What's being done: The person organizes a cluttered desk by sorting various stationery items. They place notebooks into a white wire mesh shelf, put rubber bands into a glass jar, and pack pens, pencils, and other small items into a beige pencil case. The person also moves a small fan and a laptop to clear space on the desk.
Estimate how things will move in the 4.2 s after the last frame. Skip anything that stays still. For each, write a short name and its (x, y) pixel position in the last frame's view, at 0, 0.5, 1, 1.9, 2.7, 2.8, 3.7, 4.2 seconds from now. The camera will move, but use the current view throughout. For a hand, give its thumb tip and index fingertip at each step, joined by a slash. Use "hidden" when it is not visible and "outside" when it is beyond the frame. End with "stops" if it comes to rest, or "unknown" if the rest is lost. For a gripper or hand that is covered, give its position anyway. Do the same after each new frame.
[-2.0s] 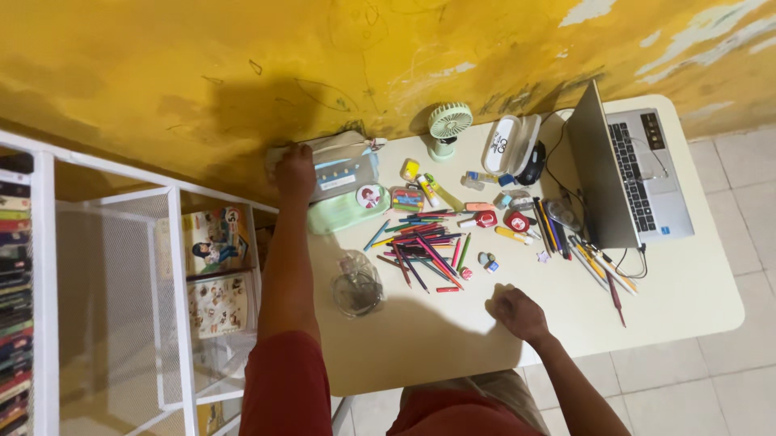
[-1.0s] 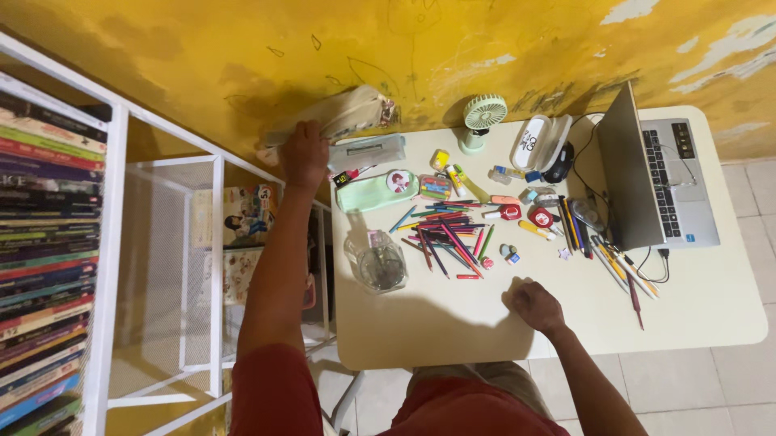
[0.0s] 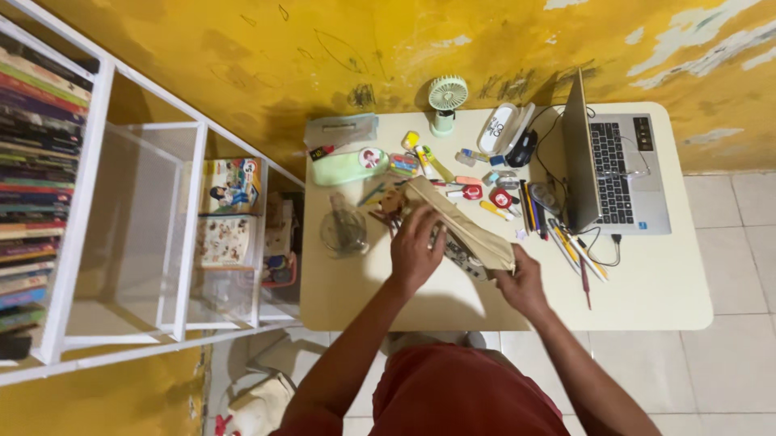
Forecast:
beige pencil case: (461, 230) (448, 226) (444, 232) (474, 261) (453, 221) (459, 225) (458, 247) (449, 264)
left hand: (442, 229)/(434, 207) (446, 242)/(451, 231) (440, 247)/(430, 232) (474, 226)/(458, 239) (413, 198)/(418, 189) (423, 205)/(428, 197) (421, 254)/(414, 236) (413, 249)/(404, 252)
right hand: (493, 267)/(492, 249) (487, 272)/(488, 256) (509, 274)/(507, 267) (490, 255)/(490, 246) (500, 289)/(498, 282) (509, 281)/(508, 270) (500, 240)/(492, 238) (490, 275)/(479, 271)

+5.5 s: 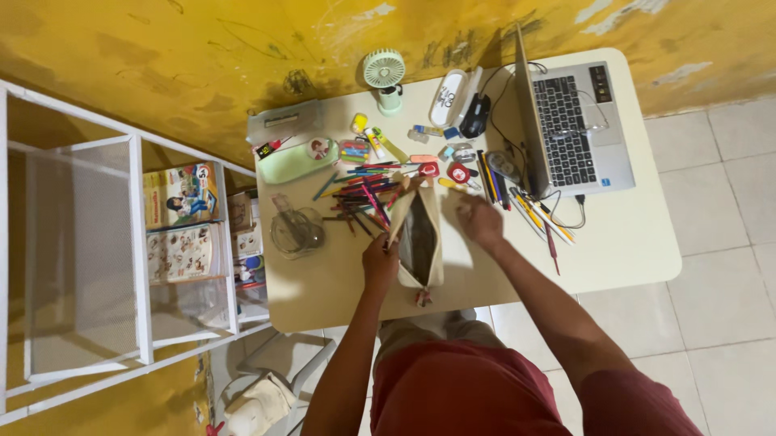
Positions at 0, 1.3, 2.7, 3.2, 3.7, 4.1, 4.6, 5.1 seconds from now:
beige pencil case: (418, 236) (404, 220) (369, 245) (382, 235) stops
small blue eraser: hidden hidden (414, 196) (384, 227) hidden hidden hidden hidden
small blue and white sharpener: hidden hidden hidden (433, 201) (433, 201) (435, 192) (437, 203) (381, 209)
left hand: (394, 241)/(393, 235) (387, 230)/(389, 232) (344, 249)/(352, 245) (371, 239)/(370, 238) (361, 235)/(355, 226) (355, 234)/(353, 230) (359, 235)/(355, 228) (358, 241)/(356, 235)
right hand: (461, 209)/(464, 198) (393, 235)/(400, 219) (427, 219)/(423, 203) (389, 234)/(382, 215) (385, 226)/(385, 219) (435, 194)/(431, 187) (431, 205)/(432, 193) (380, 215)/(380, 200)

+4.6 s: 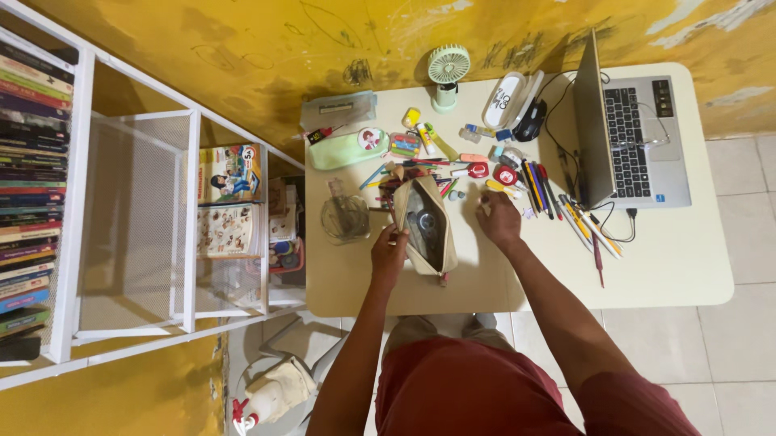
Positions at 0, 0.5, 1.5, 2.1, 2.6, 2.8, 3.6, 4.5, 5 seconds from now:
small blue and white sharpener: (484, 207) (430, 208) (408, 208) (408, 208) (408, 208) (408, 208) hidden hidden hidden
small pink eraser: (461, 195) (456, 193) (449, 191) (429, 219) hidden hidden hidden hidden hidden
small green eraser: (453, 195) (453, 195) (453, 195) (453, 195) (453, 195) (453, 195) (418, 218) hidden hidden
right hand: (478, 209)/(480, 197) (430, 213)/(431, 198) (456, 202)/(451, 193) (432, 220)/(430, 210) (494, 182)/(492, 183) (478, 201)/(469, 193) (424, 224)/(423, 213) (485, 189)/(477, 174) (475, 179)/(477, 170)

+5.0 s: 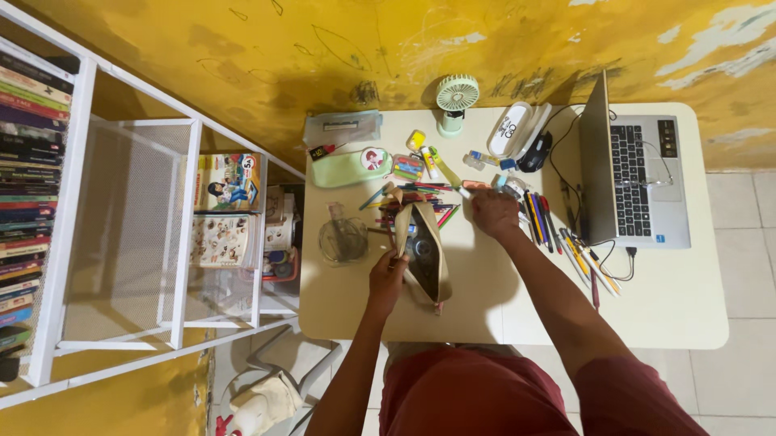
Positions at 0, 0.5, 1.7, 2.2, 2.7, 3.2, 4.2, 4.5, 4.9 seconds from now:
red and white correction fluid bottle: (475, 200) (415, 243) (411, 246) (411, 246) (411, 246) (411, 246) hidden hidden hidden
peach highlighter: (473, 184) (473, 184) (469, 174) (467, 175) (431, 231) hidden hidden hidden hidden
small clear plastic box: (473, 161) (473, 161) (473, 161) (473, 161) (473, 161) (473, 161) (468, 169) (440, 232) (432, 244)
right hand: (474, 203)/(476, 194) (410, 253)/(417, 239) (480, 184)/(474, 172) (467, 185)/(470, 177) (430, 246)/(437, 229) (445, 236)/(442, 230) (467, 176)/(471, 169) (450, 238)/(440, 228) (437, 254)/(434, 244)

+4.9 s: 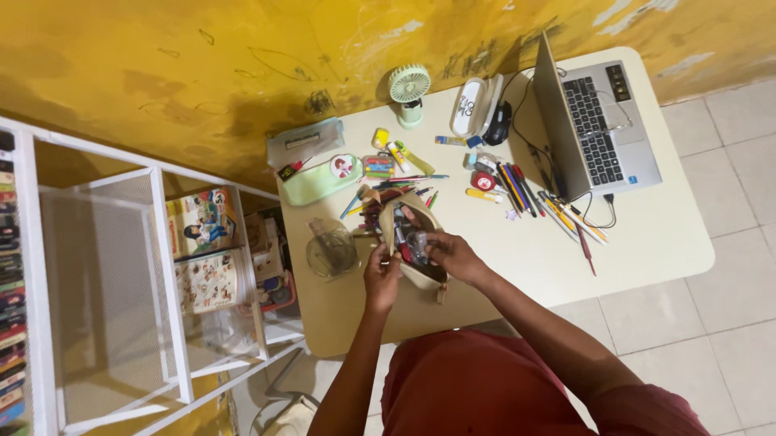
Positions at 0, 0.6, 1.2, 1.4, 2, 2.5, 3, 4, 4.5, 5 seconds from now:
blue pencil lead case: (451, 140) (451, 140) (443, 141) (441, 141) (409, 231) hidden hidden hidden hidden hidden
dark blue sharpener: (474, 142) (474, 142) (474, 142) (474, 142) (474, 142) (474, 142) (465, 138) (411, 237) hidden hidden
right hand: (428, 251)/(422, 242) (460, 183)/(458, 180) (440, 154)/(439, 149) (436, 152)/(436, 151) (416, 241)/(410, 225) (455, 201)/(456, 194) (449, 155)/(457, 144) (423, 260)/(409, 251) (475, 180)/(471, 175) (488, 147)/(487, 150)

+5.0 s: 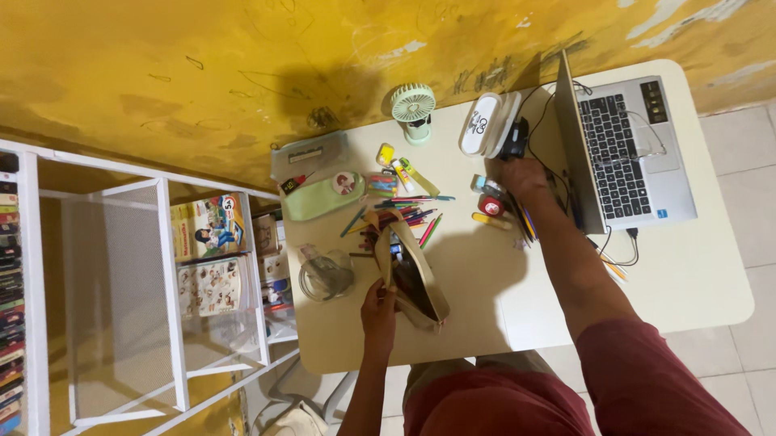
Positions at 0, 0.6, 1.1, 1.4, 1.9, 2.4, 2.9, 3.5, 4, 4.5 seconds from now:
small clear and white correction tape: (493, 189) (493, 189) (493, 189) (493, 189) (493, 191) (487, 189) (492, 199) (469, 244) (417, 273) (417, 277)
right hand: (507, 170)/(506, 172) (508, 175)/(504, 168) (505, 201)/(503, 195) (519, 222)/(520, 218) (487, 204)/(497, 185) (483, 202)/(496, 182) (488, 214)/(495, 189) (480, 239)/(462, 229) (422, 285)/(423, 262) (441, 254)/(438, 248)

